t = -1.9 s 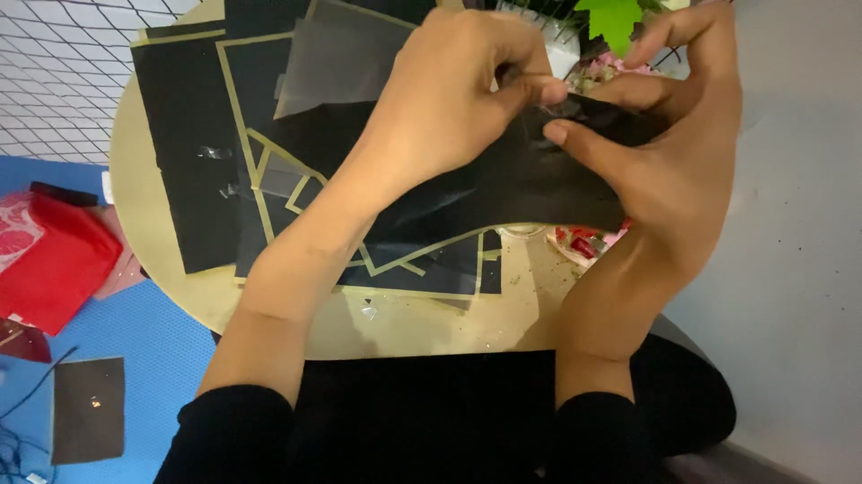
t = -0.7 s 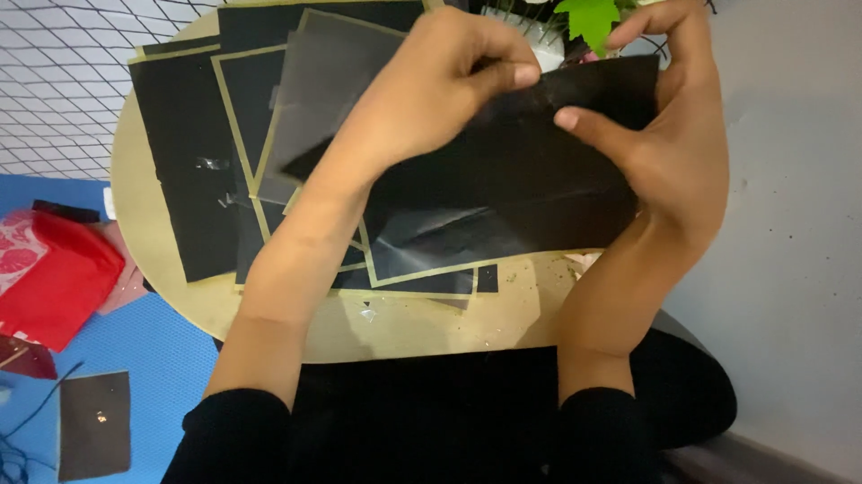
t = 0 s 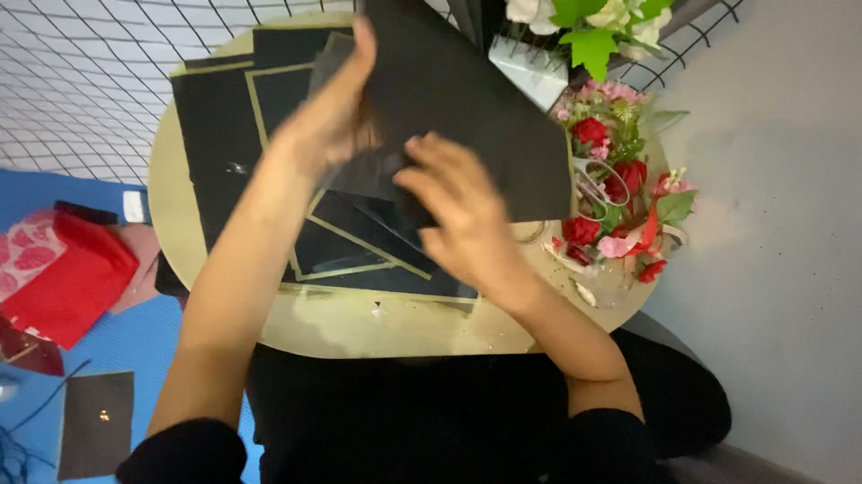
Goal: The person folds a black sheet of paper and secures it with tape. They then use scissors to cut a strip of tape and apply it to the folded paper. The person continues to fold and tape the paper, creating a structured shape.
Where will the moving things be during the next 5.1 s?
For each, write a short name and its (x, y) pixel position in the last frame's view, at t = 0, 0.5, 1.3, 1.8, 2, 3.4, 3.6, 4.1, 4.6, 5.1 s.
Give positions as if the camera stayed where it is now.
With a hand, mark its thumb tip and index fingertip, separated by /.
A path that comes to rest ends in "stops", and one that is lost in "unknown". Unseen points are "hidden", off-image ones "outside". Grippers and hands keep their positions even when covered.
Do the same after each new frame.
black paper sheet with gold border: (451, 114) (410, 149) (403, 191) (403, 196) (403, 195) (406, 183) stops
left hand: (364, 39)/(365, 26) (376, 152)/(362, 113) (373, 194)/(370, 106) (375, 214)/(381, 147) (379, 217)/(378, 137) (391, 214)/(378, 133) stops
right hand: (428, 222)/(401, 178) (478, 149)/(501, 144) (455, 187)/(467, 125) (456, 181)/(453, 140) (429, 184)/(415, 164) (410, 181)/(394, 172) (411, 182)/(386, 161) (411, 183)/(385, 161) (408, 182)/(388, 168) (408, 184)/(393, 172)

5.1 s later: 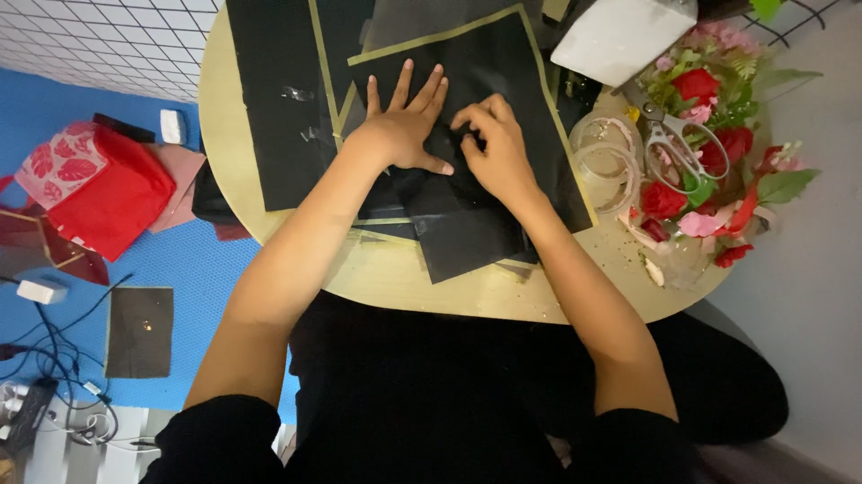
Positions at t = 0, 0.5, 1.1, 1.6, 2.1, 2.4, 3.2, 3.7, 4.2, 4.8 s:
black paper sheet with gold border: (465, 142) (461, 143) (474, 148) (467, 144) (464, 141) (451, 135) (437, 138) (451, 130) stops
left hand: (445, 174)/(443, 82) (445, 174)/(444, 81) (436, 171)/(445, 79) (438, 165)/(447, 75) (429, 162)/(464, 110) (452, 198)/(481, 92) (453, 157)/(474, 90) (454, 146)/(481, 82) stops
right hand: (469, 142)/(456, 127) (464, 132)/(459, 131) (609, 250)/(605, 240) (599, 239)/(599, 238) (567, 195)/(571, 181) (516, 176)/(518, 127) (457, 175)/(468, 138) (364, 171)/(350, 156) (356, 194)/(350, 181) (369, 213)/(361, 215)

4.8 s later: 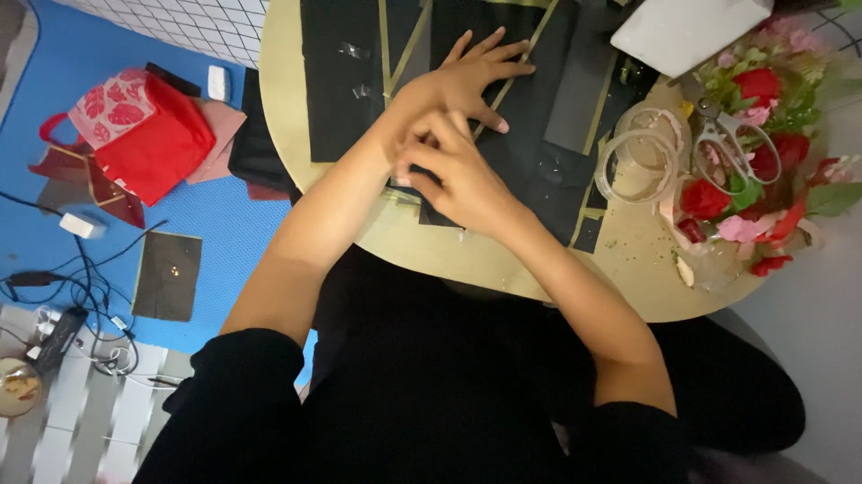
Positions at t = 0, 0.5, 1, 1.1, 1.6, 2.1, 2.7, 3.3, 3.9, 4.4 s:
black paper sheet with gold border: (498, 108) (484, 115) (483, 116) (483, 117) (485, 120) (485, 116) (487, 114) (479, 110) (474, 102) (475, 89)
roll of clear tape: (637, 165) (637, 165) (637, 165) (637, 165) (637, 165) (637, 165) (637, 165) (637, 165) (637, 165) (625, 144)
small piece of clear tape: (403, 172) (515, 100) (496, 101) (493, 103) (493, 103) (494, 99) (499, 100) hidden hidden hidden
left hand: (492, 136)/(531, 67) (491, 133)/(525, 66) (491, 138)/(524, 69) (490, 139)/(524, 69) (492, 139)/(523, 73) (489, 145)/(523, 64) (491, 140)/(522, 60) (478, 139)/(518, 41) (487, 204)/(523, 88) (551, 146)/(562, 113)
right hand: (410, 182)/(403, 182) (518, 105)/(520, 95) (501, 94)/(505, 94) (502, 96)/(506, 97) (505, 97)/(509, 93) (494, 100)/(531, 72) (491, 114)/(522, 80) (534, 80)/(544, 73) (522, 81)/(556, 26) (578, 174)/(633, 114)

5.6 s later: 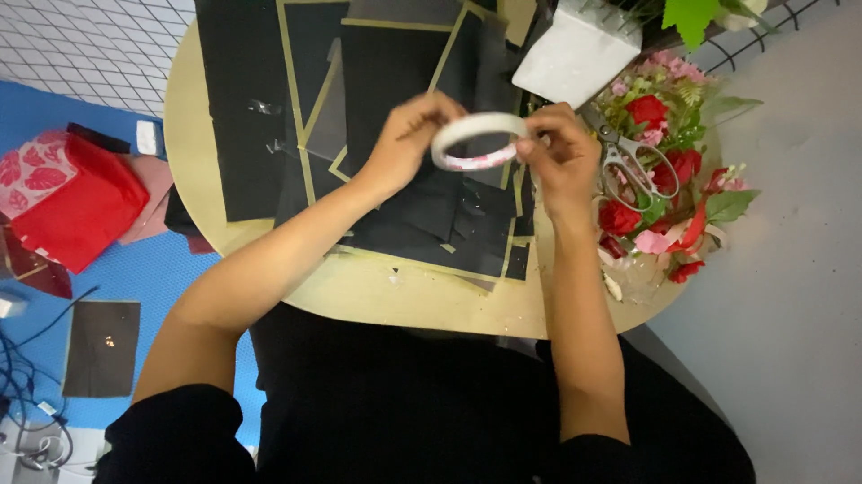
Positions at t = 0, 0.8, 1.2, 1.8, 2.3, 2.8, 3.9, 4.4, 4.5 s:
roll of clear tape: (480, 141) (470, 148) (468, 208) (490, 199) (496, 181) (490, 180) (506, 147) (497, 155) (495, 158)
silver scissors: (628, 161) (628, 161) (628, 161) (628, 161) (628, 161) hidden (620, 149) (671, 125) (661, 124)
left hand: (433, 132)/(464, 131) (485, 200)/(486, 101) (493, 201)/(504, 143) (502, 215)/(532, 182) (510, 200)/(544, 138) (522, 183)/(512, 109) outside/(599, 66) outside/(599, 54) outside/(594, 63)
right hand: (517, 137)/(525, 119) (500, 135)/(501, 127) (549, 126)/(544, 130) (575, 85)/(576, 92) (579, 54)/(587, 60) (597, 35)/(611, 36) (624, 170)/(638, 151) (712, 187)/(692, 110) (675, 208)/(674, 111)

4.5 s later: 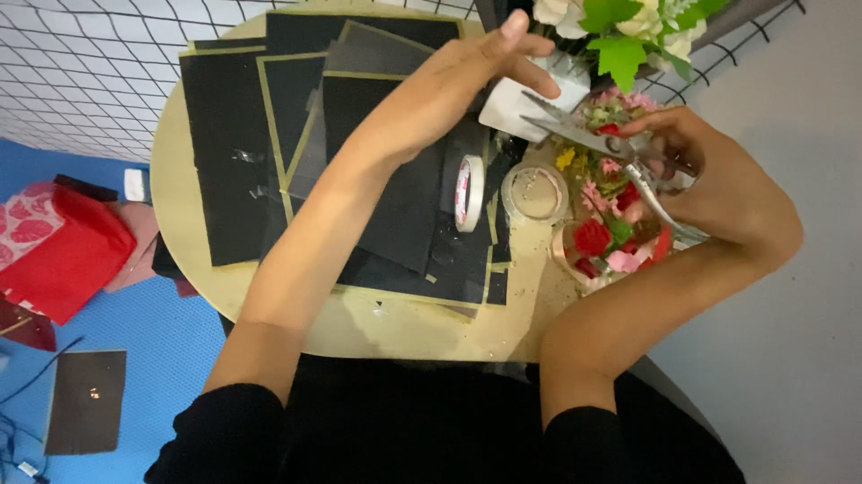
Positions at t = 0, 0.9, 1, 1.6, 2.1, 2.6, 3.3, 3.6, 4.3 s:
roll of clear tape: (469, 192) (464, 191) (464, 192) (467, 189) (468, 184) (458, 167) (467, 169) stops
silver scissors: (617, 148) (614, 144) (603, 143) (611, 142) (629, 137) (589, 144) (599, 148) (607, 148) (579, 145)
left hand: (511, 38)/(550, 102) (518, 40)/(552, 107) (519, 41)/(558, 91) (531, 139)/(570, 89) (515, 111)/(544, 21) (521, 81)/(527, 101) (533, 118)/(554, 85) (505, 125)/(558, 70) (510, 95)/(518, 93)
right hand: (637, 223)/(626, 136) (638, 198)/(627, 135) (626, 209)/(613, 136) (636, 193)/(616, 134) (650, 204)/(633, 129) (617, 212)/(597, 136) (615, 191)/(591, 145) (616, 190)/(604, 140) (618, 203)/(586, 138)

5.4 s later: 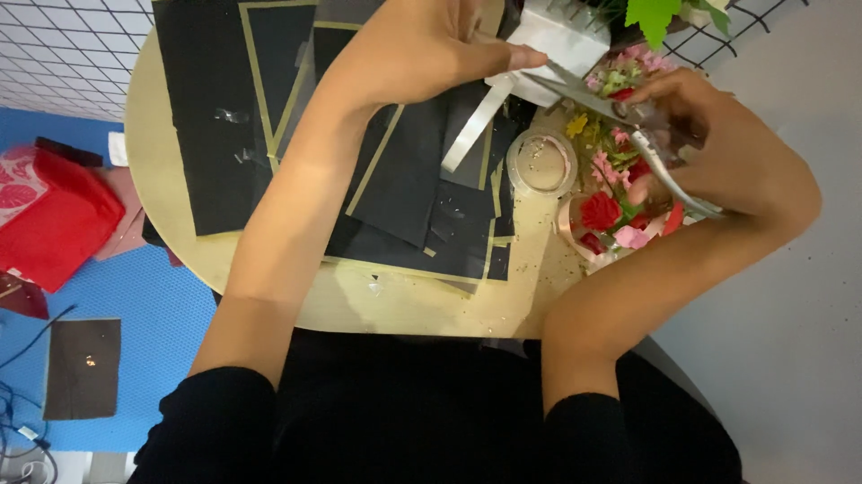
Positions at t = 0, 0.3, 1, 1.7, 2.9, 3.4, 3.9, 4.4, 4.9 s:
roll of clear tape: (475, 128) (486, 131) (535, 152) stops
silver scissors: (622, 114) (592, 116) (639, 163) (617, 192) stops
short strip of clear tape: hidden hidden hidden (559, 82) (569, 106) (556, 117) (500, 124) (436, 148) (438, 148)
left hand: (532, 54)/(474, 62) (524, 63)/outside (527, 18)/outside outside (591, 14)/outside (485, 25)/outside (444, 61)/(475, 40) (474, 86)/(489, 68) (484, 88)/(491, 58)
right hand: (636, 210)/(631, 109) (639, 174)/(604, 108) (638, 192)/(648, 169) (565, 97)/(562, 93) (569, 133)/(564, 135) (575, 122)/(569, 132) (499, 127)/(504, 125) (440, 144)/(443, 147) (437, 148)/(471, 160)

